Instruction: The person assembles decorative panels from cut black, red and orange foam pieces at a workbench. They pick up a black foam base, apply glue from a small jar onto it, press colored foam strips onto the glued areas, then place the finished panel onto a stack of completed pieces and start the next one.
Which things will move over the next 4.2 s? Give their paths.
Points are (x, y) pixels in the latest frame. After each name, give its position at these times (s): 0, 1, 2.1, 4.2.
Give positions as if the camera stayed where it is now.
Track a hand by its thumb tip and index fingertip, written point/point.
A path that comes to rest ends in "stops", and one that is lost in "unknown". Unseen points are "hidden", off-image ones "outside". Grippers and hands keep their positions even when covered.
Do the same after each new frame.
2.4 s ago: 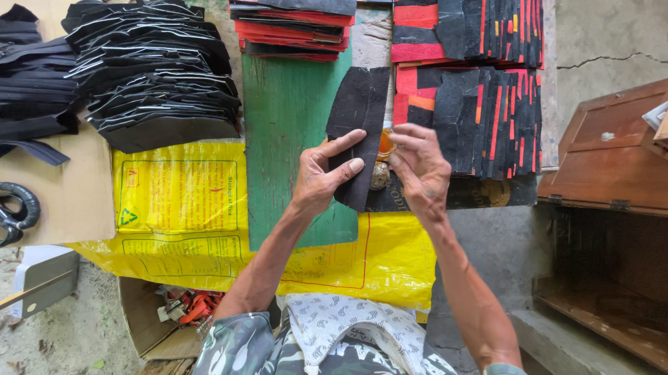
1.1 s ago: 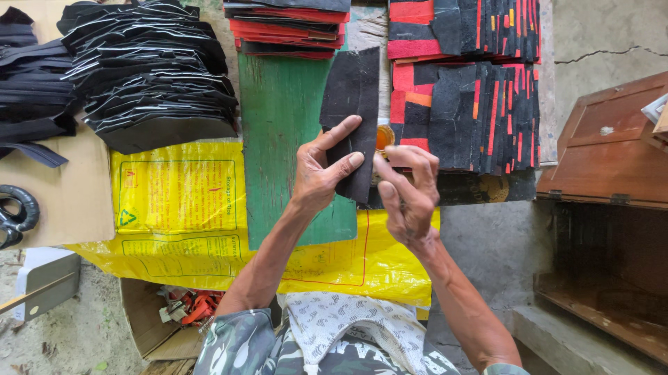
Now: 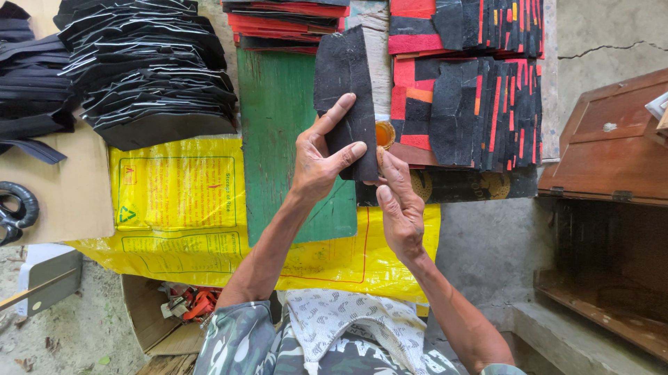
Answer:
curved black foam piece: (345, 101) (364, 124) (417, 66) (317, 125)
left hand: (366, 149)/(351, 98) (366, 165)/(365, 116) (394, 109)/(404, 77) unknown
right hand: (381, 188)/(380, 153) (397, 183)/(387, 139) outside (397, 151)/(386, 146)

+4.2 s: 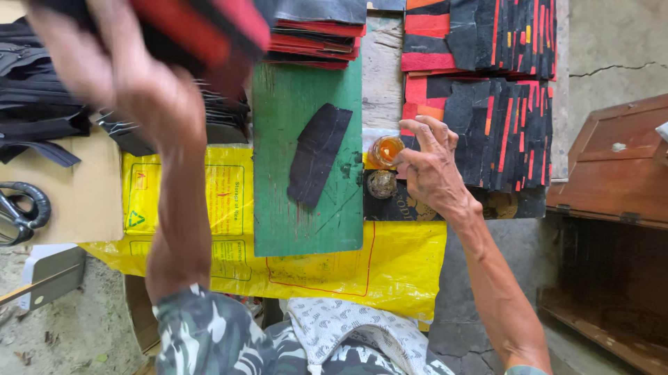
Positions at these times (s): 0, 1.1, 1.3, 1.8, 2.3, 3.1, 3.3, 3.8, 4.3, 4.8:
black panel with red triangle and stripes: hidden (272, 179) (275, 180) (359, 204) (365, 209) (361, 205) (361, 202) (357, 181) (354, 171) (347, 165)
right hand: (407, 168)/(397, 163) (401, 170)/(392, 162) (404, 166)/(393, 160) (437, 165)/(455, 131) (444, 177)/(457, 147) (436, 186)/(437, 158) (432, 186)/(435, 159) (429, 193)/(434, 158) (418, 201)/(418, 168) (421, 212)/(411, 178)

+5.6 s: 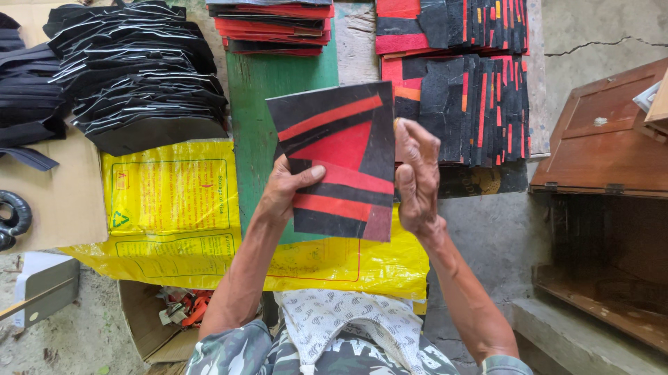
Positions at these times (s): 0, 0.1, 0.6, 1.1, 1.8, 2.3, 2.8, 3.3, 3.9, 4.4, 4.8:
black panel with red triangle and stripes: (337, 160) (334, 151) (296, 133) (303, 141) (296, 126) (286, 117) (281, 112) (283, 112) (273, 105) (278, 104) (290, 94)
left hand: (321, 171)/(319, 152) (316, 165)/(314, 145) (289, 159)/(287, 132) (300, 168)/(296, 136) (298, 158)/(292, 129) (292, 153)/(284, 126) (287, 150)/(280, 122) (290, 148)/(282, 122) (284, 144)/(268, 108) (286, 143)/(274, 113) (294, 138)/(282, 109)
right hand: (406, 168)/(400, 124) (398, 181)/(393, 136) (396, 156)/(385, 149) (390, 148)/(375, 147) (386, 176)/(382, 146) (376, 185)/(375, 151) (370, 191)/(373, 161) (403, 187)/(376, 144) (403, 192)/(374, 153) (407, 192)/(378, 151) (417, 192)/(387, 148)

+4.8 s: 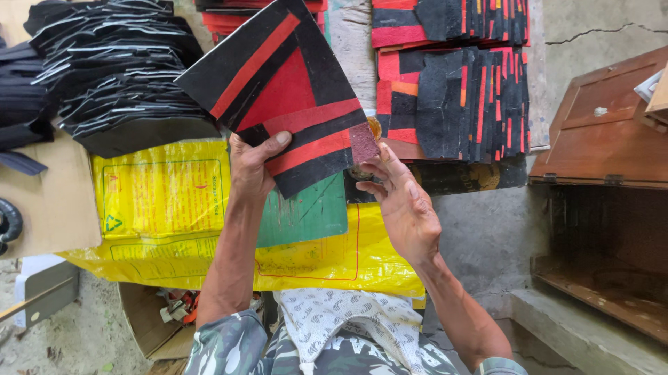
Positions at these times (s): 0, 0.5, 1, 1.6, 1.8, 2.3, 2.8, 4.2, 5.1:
curved black foam piece: hidden (284, 119) (284, 119) (284, 119) (284, 119) (298, 139) (309, 139) outside outside
black panel with red triangle and stripes: (282, 97) (395, 53) outside outside outside stops
left hand: (289, 137)/(275, 107) (372, 89)/(368, 60) (396, 0)/outside (394, 0)/outside outside (291, 140)/(271, 116) (309, 126)/(297, 115) outside (296, 4)/outside
right hand: (415, 192)/(384, 147) (496, 179)/(480, 146) (496, 184)/(494, 157) (487, 181)/(483, 155) (484, 183)/(480, 159) (455, 184)/(450, 159) (458, 183)/(453, 159) (470, 183)/(464, 160) (428, 172)/(421, 147)

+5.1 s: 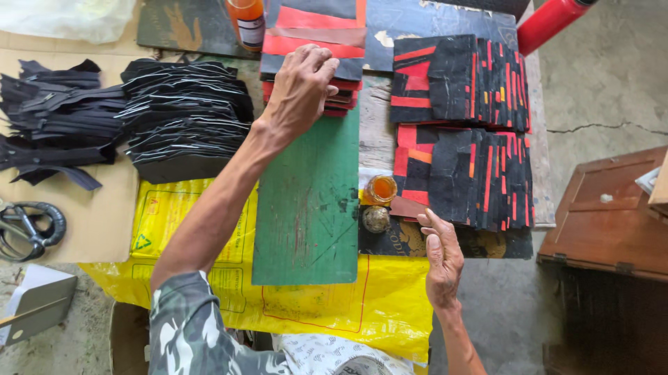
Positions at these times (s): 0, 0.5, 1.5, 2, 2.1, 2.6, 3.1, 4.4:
red and black panel with brown stripe: (315, 33) (318, 28) (295, 70) (288, 74) (282, 73) (288, 213) stops
left hand: (335, 86)/(335, 59) (314, 59)/(323, 51) (241, 102)/(243, 90) (281, 88)/(267, 77) (279, 90)/(260, 74) (271, 223)/(273, 209) (273, 222)/(270, 208) (273, 230)/(268, 215)
right hand: (434, 236)/(429, 212) (425, 237)/(420, 214) (422, 241)/(417, 217) (420, 243)/(417, 219) (421, 244)/(418, 219) (368, 253)/(375, 224) (301, 244)/(304, 209) (298, 250)/(289, 220)

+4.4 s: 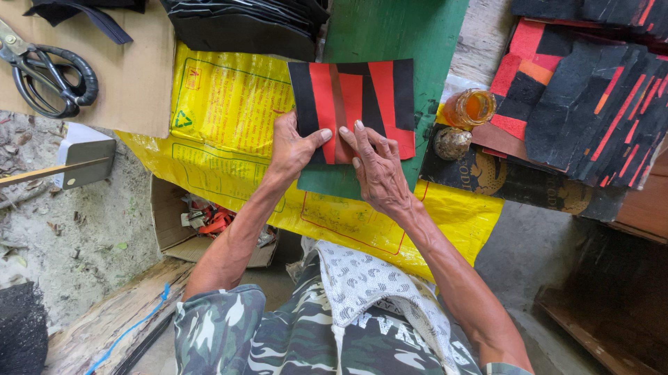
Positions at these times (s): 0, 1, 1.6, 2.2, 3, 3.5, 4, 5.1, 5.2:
left hand: (331, 131)/(328, 113) (327, 121)/(310, 118) (328, 117)/(316, 104) (332, 132)/(324, 110) (330, 132)/(323, 119) (328, 135)/(320, 123) (328, 131)/(319, 116) (331, 119)/(323, 99) (331, 119)/(324, 99)
right hand: (357, 160)/(358, 123) (354, 160)/(355, 120) (354, 159)/(358, 118) (358, 161)/(362, 125) (356, 162)/(354, 128) (356, 161)/(348, 132) (356, 162)/(347, 130) (365, 151)/(372, 112) (365, 151)/(372, 112)

